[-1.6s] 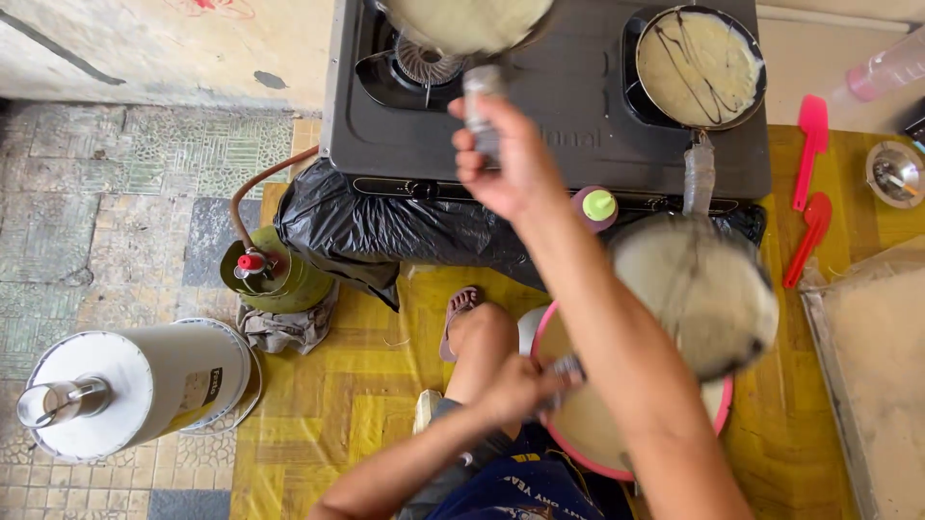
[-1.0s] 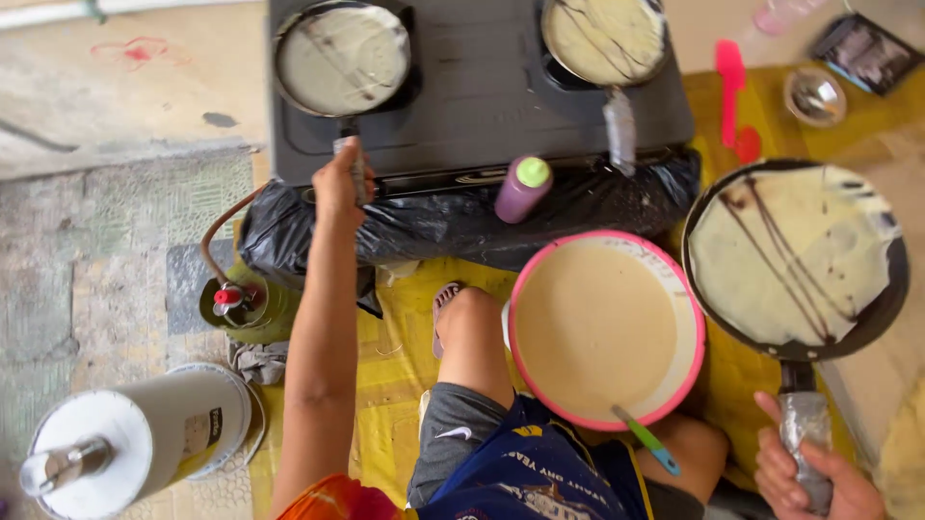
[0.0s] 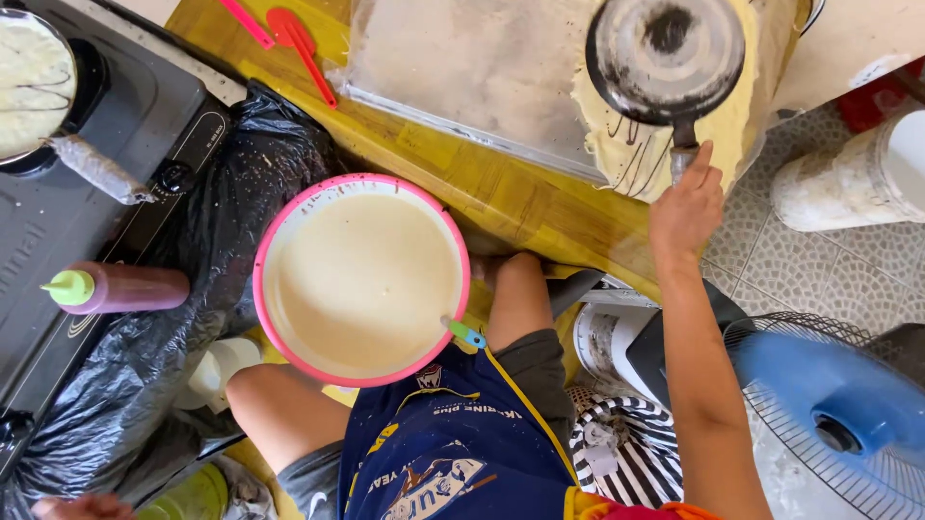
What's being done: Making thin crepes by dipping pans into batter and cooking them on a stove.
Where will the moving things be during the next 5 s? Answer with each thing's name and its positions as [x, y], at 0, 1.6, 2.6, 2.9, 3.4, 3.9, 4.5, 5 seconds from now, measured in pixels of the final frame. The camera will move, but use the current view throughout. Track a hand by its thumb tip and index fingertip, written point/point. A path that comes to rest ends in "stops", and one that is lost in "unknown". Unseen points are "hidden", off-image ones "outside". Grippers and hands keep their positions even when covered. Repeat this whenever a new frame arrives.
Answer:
black crepe pan with wrapped handle: [666, 58] [335, 335] outside [58, 402] [185, 277] [595, 346] [688, 419] [249, 311]
purple squeeze bottle with green cap: [121, 287] [381, 336] [154, 273] [147, 270] stops
red spatula: [302, 55] [302, 55] [302, 55] [279, 37] [337, 23] [650, 400] [482, 255] [327, 119]
left hand: [107, 490]/[105, 481] [358, 439]/[355, 453] outside unknown
right hand: [677, 187]/[710, 143] [376, 373]/[369, 309] [151, 304]/[145, 240] [308, 107]/[276, 73] [333, 32]/outside [644, 419]/[648, 405] [651, 457]/[653, 459] [367, 152]/[354, 131]

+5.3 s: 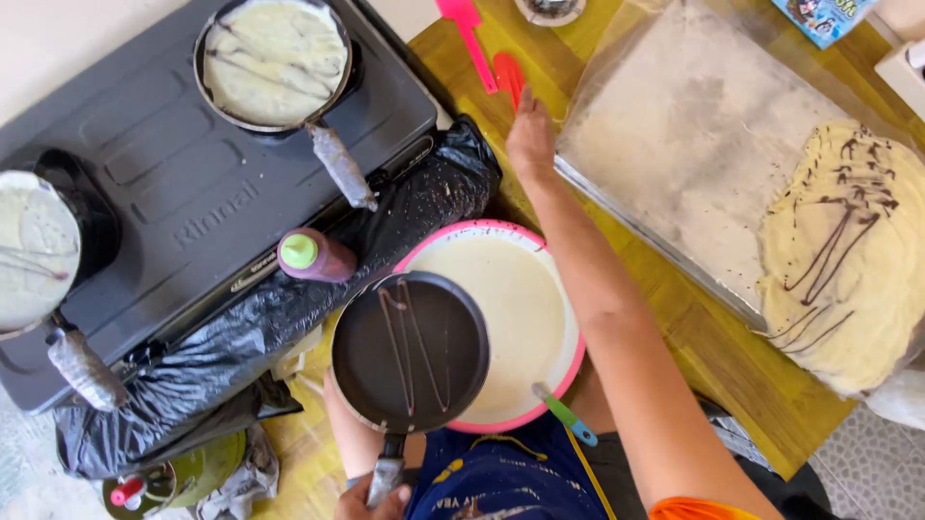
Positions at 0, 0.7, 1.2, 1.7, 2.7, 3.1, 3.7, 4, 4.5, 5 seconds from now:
black crepe pan with wrapped handle: [410, 352] [452, 339] [462, 299] [450, 282] [521, 325] [528, 324] [512, 318] [484, 310] [504, 337] [485, 318]
red spatula: [510, 81] [524, 107] stops
ladle with green and blue handle: [561, 412] [567, 358] [603, 368] [554, 351] [580, 339] [600, 333] [624, 335] [584, 368] [565, 388] [578, 399]
left hand: [402, 487]/[394, 474] [430, 460]/[412, 484] [415, 405]/[383, 407] [421, 388]/[414, 407] [479, 396]/[472, 412] [476, 435]/[462, 447] [462, 439]/[450, 447] [414, 433]/[388, 422] [418, 426]/[413, 415] [412, 408]/[396, 397]
right hand: [528, 124]/[529, 82] [586, 370]/[583, 361] [672, 407]/[666, 378] [644, 414]/[627, 386] [642, 408]/[647, 374] [649, 409]/[660, 379] [672, 411]/[687, 381] [628, 417]/[626, 392] [592, 419]/[582, 398] [603, 371]/[604, 369]

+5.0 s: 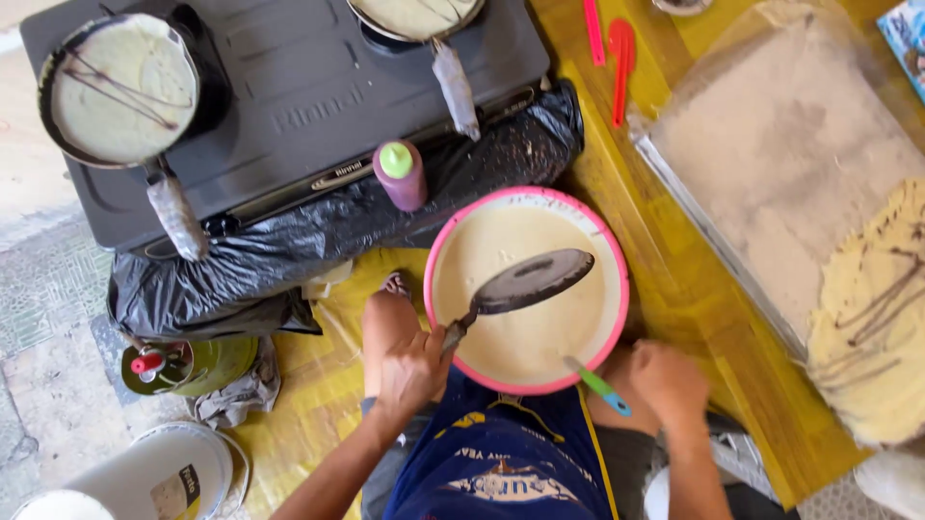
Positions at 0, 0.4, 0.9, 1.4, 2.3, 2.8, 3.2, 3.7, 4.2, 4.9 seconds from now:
black crepe pan with wrapped handle: [532, 282] [520, 245] outside outside stops
black crepe pan with wrapped handle: [415, 12] outside [721, 29] [908, 332] [827, 194] [382, 202] [394, 217] [398, 222] [102, 311] [572, 338]
purple squeeze bottle with green cap: [400, 173] [400, 173] [400, 173] [400, 173] [400, 173] hidden hidden hidden [380, 173] [640, 366]
left hand: [450, 342]/[438, 328] [483, 336]/[477, 350] [445, 67]/[454, 86] [496, 163]/[525, 216] [657, 390]/[643, 329] [422, 391]/[412, 368] [415, 396]/[411, 384] [421, 410]/[412, 394] [244, 455]/[265, 453] [510, 420]/[495, 436]
right hand: [635, 357]/[634, 358] [443, 52]/[425, 79] [759, 225]/[719, 190] [820, 456]/[809, 453] [722, 349]/[708, 333] [802, 336]/[806, 320] [850, 347]/[851, 334] [832, 323]/[828, 332] [347, 207]/[404, 153] [613, 383]/[640, 339]

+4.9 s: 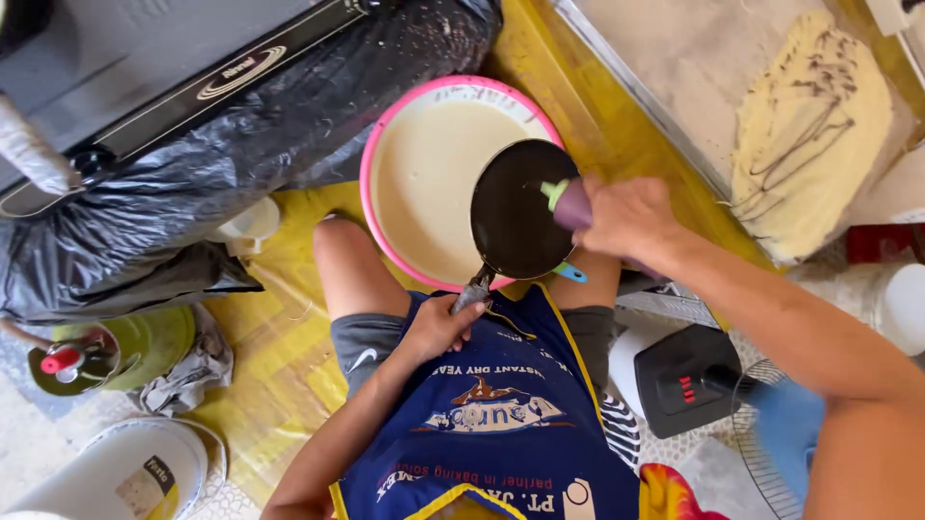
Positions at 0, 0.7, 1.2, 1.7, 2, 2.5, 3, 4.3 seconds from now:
black crepe pan with wrapped handle: [528, 209] [475, 159] [8, 280] [410, 177] [445, 176] [456, 152] [434, 134] [524, 167]
purple squeeze bottle with green cap: [596, 220] [605, 165] [275, 69] [284, 75] stops
ladle with green and blue handle: [568, 272] [568, 272] [568, 272] [538, 245] [589, 198] [560, 200] [560, 139] [598, 165]
left hand: [482, 306]/[470, 325] [433, 287]/[434, 301] [229, 379]/[228, 360] [392, 301]/[386, 323] [401, 280]/[378, 288] [411, 237]/[399, 259] [394, 231]/[400, 259] [454, 265]/[440, 278]
right hand: [573, 241]/[591, 195] [560, 165]/[612, 102] [263, 120]/[291, 35] [560, 258]/[555, 253] [618, 220]/[615, 213] [617, 247]/[618, 215] [623, 200]/[615, 168] [638, 238]/[657, 213]

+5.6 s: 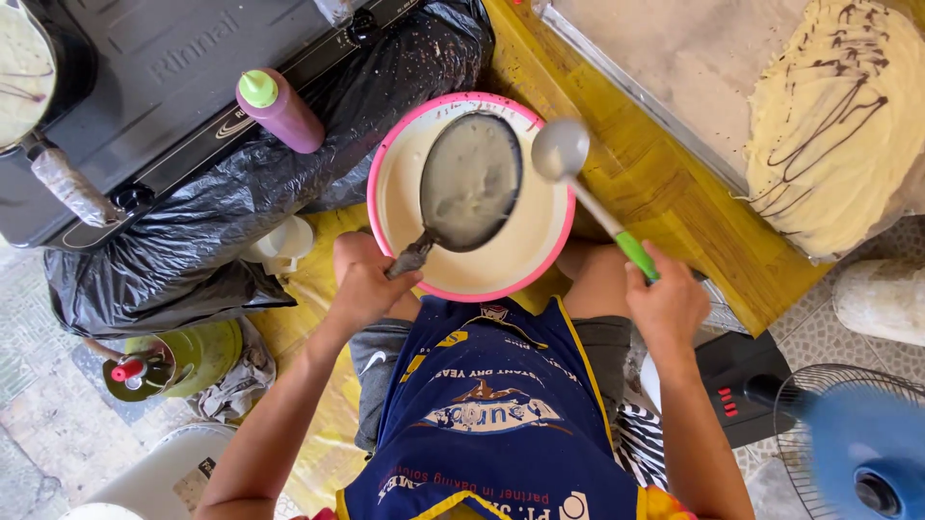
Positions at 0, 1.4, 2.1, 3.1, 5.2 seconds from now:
black crepe pan with wrapped handle: [20, 75] [20, 75] outside [907, 129] [180, 234]
black crepe pan with wrapped handle: [471, 182] [479, 174] [92, 16] hidden hidden
ladle with green and blue handle: [596, 211] hidden [558, 279] stops
left hand: [417, 279]/[397, 291] [424, 268]/[411, 279] [113, 167]/[145, 189] [276, 265]/[256, 268] [282, 351]/[280, 341]
right hand: [631, 266]/[648, 246] [243, 233]/[245, 219] [154, 22]/[133, 12] [792, 266]/[863, 242] [790, 193]/[792, 175]

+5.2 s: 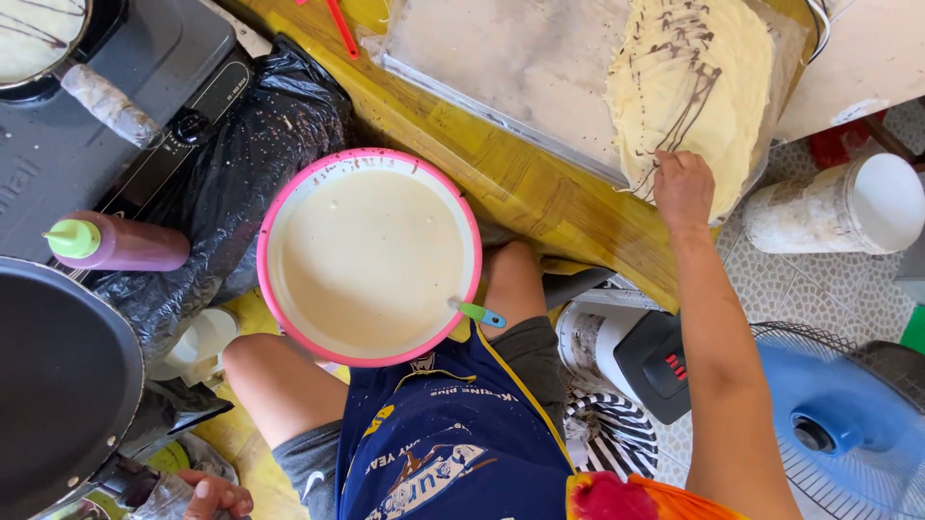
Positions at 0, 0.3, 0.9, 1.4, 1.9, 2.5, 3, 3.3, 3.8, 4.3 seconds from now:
black crepe pan with wrapped handle: [46, 390] [21, 380] outside [333, 285] [408, 275] [46, 385] [124, 352] [285, 291] [333, 241] [308, 235]
purple squeeze bottle with green cap: [121, 244] [121, 244] [94, 232] [458, 311] [509, 274] [212, 201] [132, 225] stops
ladle with green and blue handle: [474, 312] [474, 312] [474, 312] [474, 312] [474, 312] [474, 312] [456, 307] [444, 303] [478, 251] [392, 260]
left hand: [204, 482]/[199, 472] [210, 473]/[208, 471] outside [358, 397]/[359, 414] [412, 382]/[409, 398] [211, 481]/[214, 490] [252, 472]/[251, 454] [326, 405]/[319, 434] [310, 355]/[280, 363] [309, 328]/[314, 349]
right hand: [663, 167]/[659, 150] [638, 169]/[640, 161] [59, 282]/[98, 199] [410, 364]/[417, 289] [460, 305]/[486, 249] [173, 262]/[173, 184] [351, 291]/[354, 256] [471, 307]/[482, 318] [547, 258]/[541, 238] [495, 284]/[463, 263]

